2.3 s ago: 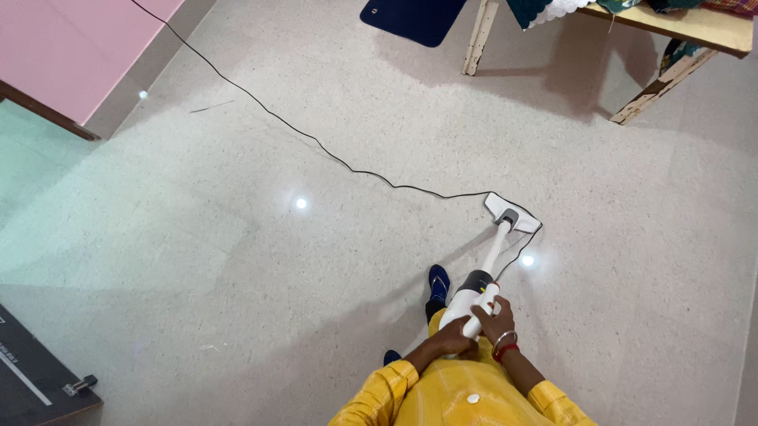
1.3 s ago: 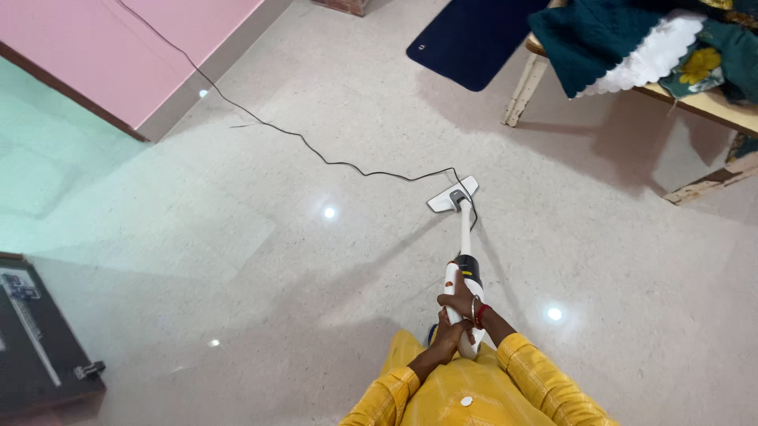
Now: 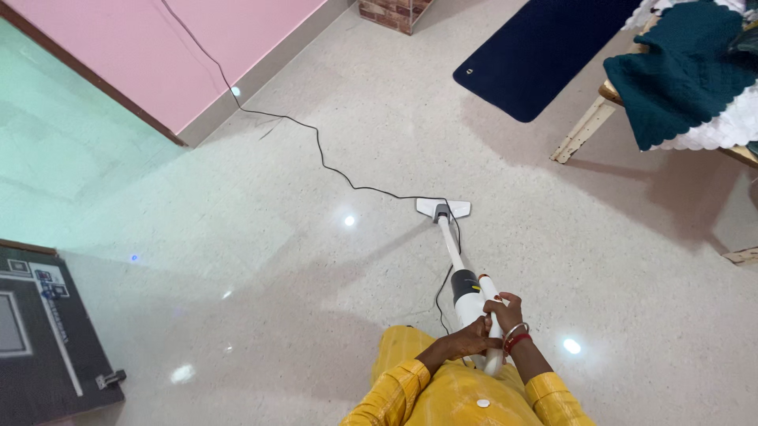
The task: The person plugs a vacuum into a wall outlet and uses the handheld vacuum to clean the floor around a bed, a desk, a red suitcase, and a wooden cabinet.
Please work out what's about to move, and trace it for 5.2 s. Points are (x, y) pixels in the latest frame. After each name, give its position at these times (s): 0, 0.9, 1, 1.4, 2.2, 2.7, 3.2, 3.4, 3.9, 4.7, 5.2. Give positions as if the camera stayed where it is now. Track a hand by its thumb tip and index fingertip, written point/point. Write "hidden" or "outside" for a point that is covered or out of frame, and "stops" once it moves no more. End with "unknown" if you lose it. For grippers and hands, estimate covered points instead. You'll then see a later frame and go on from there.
white corded stick vacuum cleaner: (467, 289) (479, 213) (477, 199) (435, 163) (349, 199) (329, 172) (364, 134) (365, 130) (335, 96) (260, 83) (261, 80)
left hand: (505, 344)/(494, 322) (467, 260)/(464, 235) (464, 238)/(461, 219) (446, 200)/(444, 200) (400, 198)/(394, 202) (383, 171)/(380, 171) (377, 166)/(378, 165) (370, 157)/(371, 157) (342, 122)/(343, 125) (289, 89)/(291, 94) (298, 73)/(298, 78)
right hand: (485, 306)/(501, 294) (452, 224)/(470, 218) (445, 211)/(463, 202) (417, 190)/(428, 171) (372, 214)/(357, 200) (354, 169)/(355, 159) (366, 147)/(383, 137) (362, 139)/(384, 132) (323, 113)/(337, 103) (270, 100)/(261, 94) (285, 77)/(286, 76)

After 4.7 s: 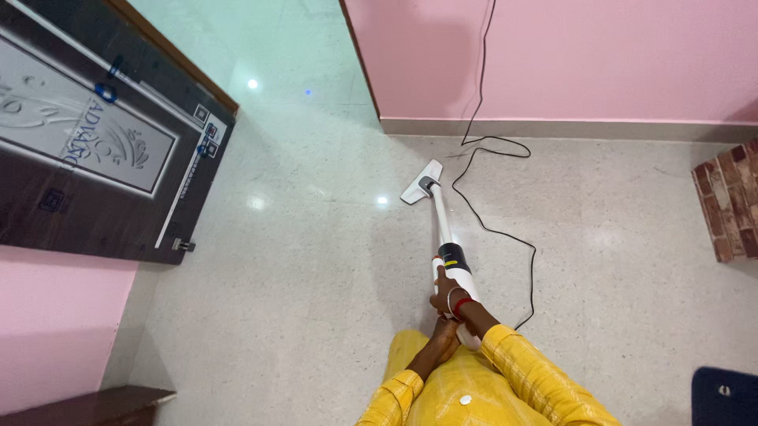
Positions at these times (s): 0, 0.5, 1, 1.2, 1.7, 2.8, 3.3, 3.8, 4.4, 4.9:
white corded stick vacuum cleaner: (452, 260) (455, 262) (526, 257) (516, 235) (460, 188) (410, 181) (389, 207) (398, 224) (378, 271) (366, 292)
left hand: (466, 313)/(466, 307) (490, 328)/(485, 323) (501, 301)/(504, 286) (491, 267)/(492, 268) (454, 227)/(455, 229) (431, 212)/(429, 213) (430, 217)/(422, 222) (435, 225)/(438, 224) (419, 261)/(421, 262) (402, 286)/(405, 280)
right hand: (437, 298)/(442, 267) (481, 286)/(486, 279) (493, 262)/(516, 255) (475, 236)/(495, 228) (430, 206)/(443, 192) (399, 212)/(393, 186) (398, 229)/(387, 211) (424, 248)/(396, 245) (406, 293)/(375, 286) (388, 306)/(371, 291)

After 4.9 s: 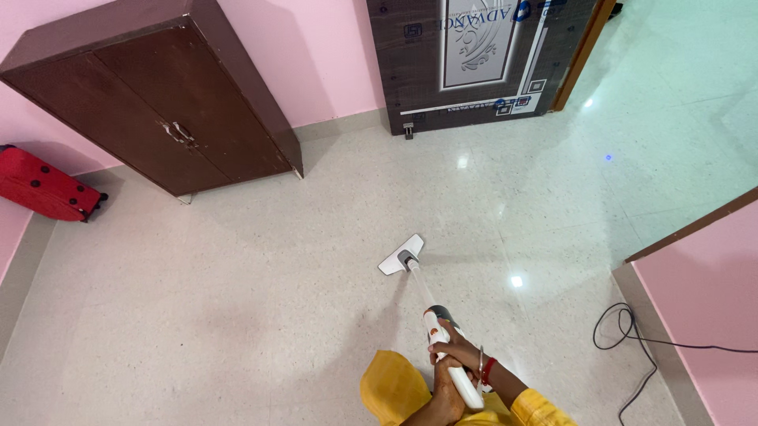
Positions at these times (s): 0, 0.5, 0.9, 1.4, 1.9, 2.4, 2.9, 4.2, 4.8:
white corded stick vacuum cleaner: (437, 319) (445, 329) (449, 343) (388, 335) (339, 313) (312, 244) (307, 183) (289, 121) (337, 136)
left hand: (456, 357)/(462, 359) (446, 353)/(458, 363) (453, 368)/(461, 371) (405, 353)/(418, 358) (360, 323)/(368, 324) (341, 255)/(336, 255) (327, 191)/(326, 193) (310, 125)/(312, 132) (341, 143)/(342, 156)
right hand: (432, 348)/(438, 323) (447, 365)/(458, 337) (450, 391)/(450, 363) (407, 383)/(399, 347) (361, 321)/(366, 315) (332, 250)/(333, 255) (323, 191)/(324, 201) (322, 123)/(317, 123) (366, 156)/(368, 157)

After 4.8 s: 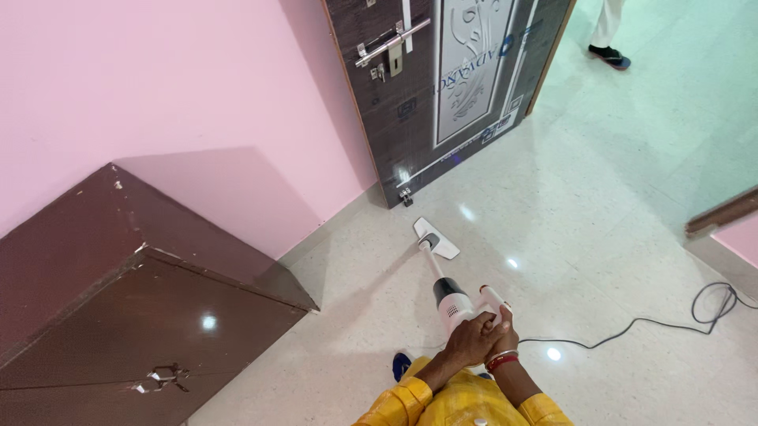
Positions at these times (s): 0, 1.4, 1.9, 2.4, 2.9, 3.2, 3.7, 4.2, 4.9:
white corded stick vacuum cleaner: (451, 298) outside outside outside outside outside outside outside outside
left hand: (509, 326)/(493, 331) outside outside outside outside outside outside outside outside
right hand: (506, 306)/(493, 299) outside outside outside outside outside outside outside outside

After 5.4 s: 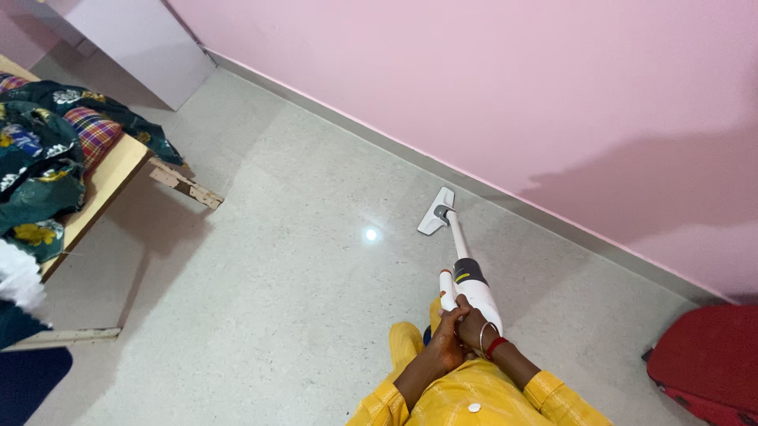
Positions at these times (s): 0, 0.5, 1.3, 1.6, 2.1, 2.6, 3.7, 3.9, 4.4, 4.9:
white corded stick vacuum cleaner: (470, 278) (409, 217) (339, 157) (310, 137) (248, 105) (208, 69) (149, 60) (119, 59) (80, 44) (62, 33)
left hand: (464, 308)/(472, 312) (409, 247)/(413, 254) (353, 182)/(352, 193) (326, 160)/(329, 171) (259, 129)/(264, 136) (217, 88)/(224, 96) (171, 48)/(180, 70) (141, 41)/(152, 63) (95, 25)/(107, 42) (78, 25)/(90, 32)
right hand: (443, 312)/(450, 307) (389, 247)/(399, 247) (329, 182)/(339, 186) (305, 161)/(313, 165) (237, 125)/(248, 133) (197, 89)/(209, 96) (160, 60)/(165, 66) (129, 50)/(140, 62) (91, 31)/(105, 43) (62, 26)/(79, 33)

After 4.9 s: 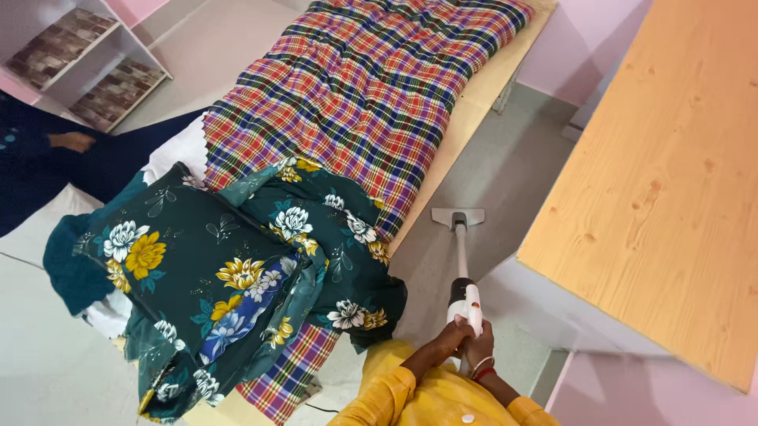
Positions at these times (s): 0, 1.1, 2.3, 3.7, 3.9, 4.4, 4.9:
white corded stick vacuum cleaner: (463, 296) (449, 191) (451, 255) (386, 367) (392, 374) (397, 419) outside
left hand: (474, 330)/(478, 328) (447, 213)/(447, 218) (447, 274)/(444, 283) (389, 397)/(398, 399) (399, 406)/(406, 408) outside outside
right hand: (461, 316)/(469, 318) (429, 207)/(431, 218) (434, 286)/(440, 292) (388, 425)/(395, 413) outside/(399, 423) outside outside

